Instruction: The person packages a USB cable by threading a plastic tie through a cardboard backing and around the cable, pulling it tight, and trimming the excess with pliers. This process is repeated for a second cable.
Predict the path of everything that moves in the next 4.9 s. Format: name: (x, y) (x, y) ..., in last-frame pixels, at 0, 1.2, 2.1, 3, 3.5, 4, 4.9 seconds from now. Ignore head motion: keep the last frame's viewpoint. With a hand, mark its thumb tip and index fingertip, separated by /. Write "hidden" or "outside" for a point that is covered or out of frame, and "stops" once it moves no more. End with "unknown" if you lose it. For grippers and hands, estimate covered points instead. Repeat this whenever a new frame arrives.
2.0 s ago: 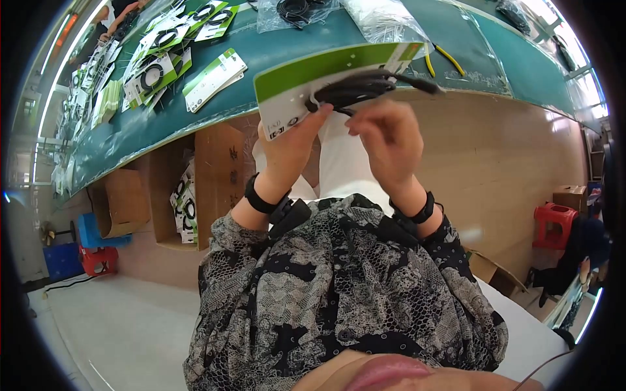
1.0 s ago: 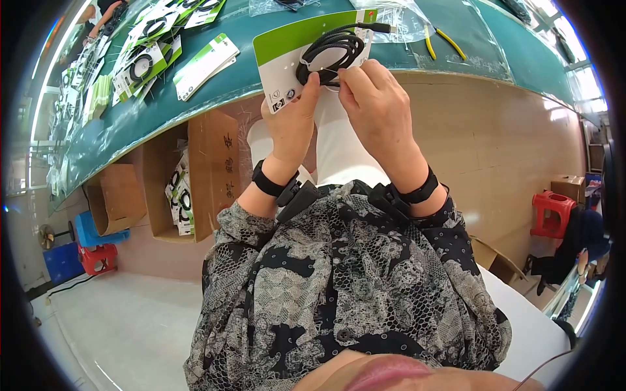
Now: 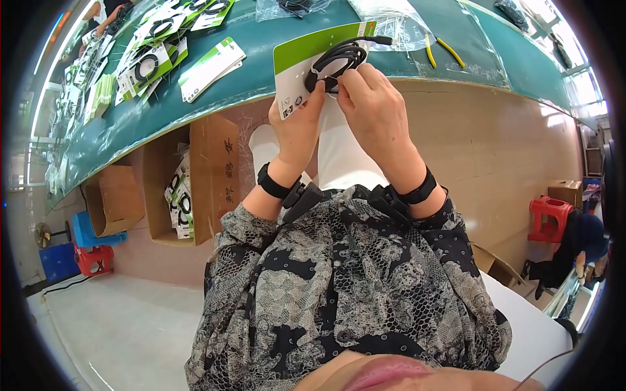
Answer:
green and white cardboard backing card: (321, 66) (344, 80) (328, 100) (335, 109) (328, 113) (320, 111) (322, 114)
coiled black USB cable: (336, 65) (335, 79) (336, 97) (341, 112) (341, 115) (327, 111) (323, 112)
white plastic zip tie: (332, 78) (335, 110) (338, 118) (341, 129) (342, 135) (331, 129) (330, 130)
left hand: (324, 87)/(316, 78) (318, 99)/(325, 83) (321, 114)/(320, 99) (331, 118)/(332, 111) (328, 122)/(327, 113) (316, 116)/(313, 106) (312, 120)/(314, 107)
right hand: (346, 87)/(349, 85) (353, 94)/(356, 73) (366, 90)/(368, 80) (343, 95)/(339, 89) (343, 87)/(341, 84) (348, 101)/(331, 89) (341, 130)/(333, 123)

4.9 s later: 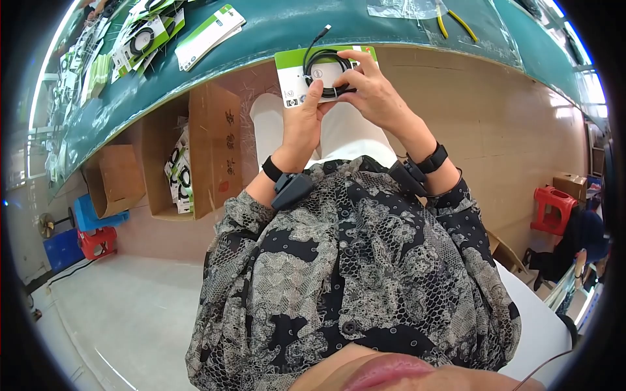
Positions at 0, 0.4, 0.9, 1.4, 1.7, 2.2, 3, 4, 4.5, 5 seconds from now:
green and white cardboard backing card: (327, 75) (324, 76) (337, 90) (338, 81) (336, 83) (344, 83) (339, 79) (335, 119) (336, 106) (335, 102)
coiled black USB cable: (328, 73) (331, 75) (335, 94) (332, 79) (331, 82) (331, 80) (355, 71) (340, 119) (344, 109) (344, 100)
white plastic zip tie: (335, 92) (338, 95) (346, 112) (343, 106) (342, 101) (341, 104) (364, 87) hidden hidden (344, 83)
left hand: (317, 80)/(319, 68) (321, 87)/(319, 73) (328, 93)/(326, 82) (328, 89)/(327, 78) (324, 91)/(322, 80) (321, 90)/(322, 74) (325, 133)/(325, 101) (304, 104)/(336, 100) (310, 103)/(328, 98) (326, 113)/(328, 104)
right hand: (348, 93)/(339, 85) (351, 72)/(348, 61) (346, 79)/(342, 67) (346, 104)/(343, 94) (343, 104)/(343, 93) (361, 105)/(359, 90) (381, 74)/(371, 81) (345, 141)/(342, 128) (346, 130)/(347, 124) (356, 118)/(351, 110)

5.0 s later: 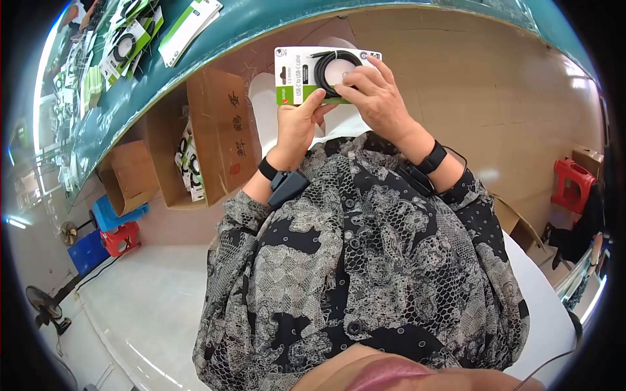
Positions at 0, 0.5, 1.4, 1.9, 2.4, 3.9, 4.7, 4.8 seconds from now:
green and white cardboard backing card: (328, 76) (293, 44) (305, 20) outside (233, 9) (277, 15) (284, 20) (295, 26)
coiled black USB cable: (337, 73) (288, 43) (306, 18) (283, 4) hidden (288, 6) (301, 14) (317, 21)
white plastic zip tie: (335, 55) (275, 29) (290, 1) outside outside outside outside outside
white plastic zip tie: hidden hidden hidden outside (282, 29) (311, 50) (312, 53) (309, 58)
left hand: (319, 90)/(321, 79) (273, 70)/(273, 57) (283, 49)/(284, 43) (261, 35)/(275, 30) (244, 39)/(250, 35) (277, 38)/(271, 25) (278, 50)/(274, 34) (287, 56)/(280, 39)
right hand: (353, 92)/(346, 84) (430, 5)/outside outside outside (312, 27)/(306, 19) (343, 44)/(340, 34) (338, 61)/(321, 61) (337, 67)/(319, 66)

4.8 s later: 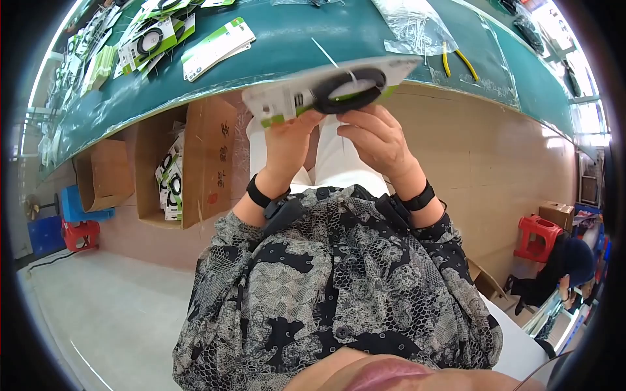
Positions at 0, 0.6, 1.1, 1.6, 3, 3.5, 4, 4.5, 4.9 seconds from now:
green and white cardboard backing card: (331, 88) (364, 158) (357, 146) (358, 153) (361, 169) (361, 126) (335, 84) (323, 81) (321, 85)
coiled black USB cable: (349, 90) hidden hidden hidden hidden (377, 132) (350, 86) (338, 80) (339, 82)
white plastic zip tie: (325, 54) (397, 118) (365, 91) (381, 101) (396, 112) (377, 83) (348, 59) (332, 53) (343, 59)
white plastic zip tie: (335, 119) (336, 106) (338, 94) (342, 101) hidden (384, 159) (371, 110) (347, 102) (340, 105)
left hand: (317, 112)/(315, 95) (345, 159)/(340, 130) (341, 152)/(326, 114) (345, 157)/(334, 119) (341, 170)/(341, 136) (339, 145)/(339, 123) (314, 109)/(320, 93) (306, 105)/(311, 90) (308, 108)/(308, 91)
right hand: (354, 131)/(342, 128) (355, 158)/(351, 135) (376, 128)/(356, 110) (340, 133)/(324, 123) (376, 162)/(336, 143) (383, 166)/(388, 155) (370, 117)/(379, 110) (366, 115)/(363, 108) (359, 119)/(355, 112)

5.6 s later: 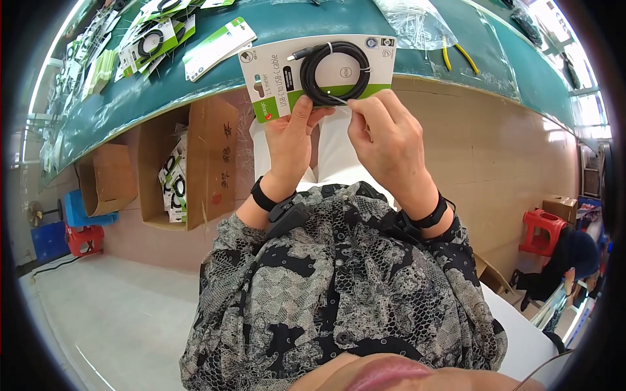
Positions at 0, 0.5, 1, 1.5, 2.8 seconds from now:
green and white cardboard backing card: (319, 75) (321, 75) (324, 78) (328, 81) (349, 94)
coiled black USB cable: (335, 73) (337, 74) (341, 77) (345, 81) (358, 93)
white plastic zip tie: (330, 48) (333, 48) (341, 52) (349, 57) (360, 66)
white plastic zip tie: (337, 100) (336, 105) (340, 100) (341, 101) (343, 124)
right hand: (360, 114)/(355, 108) (358, 120)/(355, 112) (358, 112)/(357, 106) (357, 112)/(355, 109) (345, 113)/(346, 94)

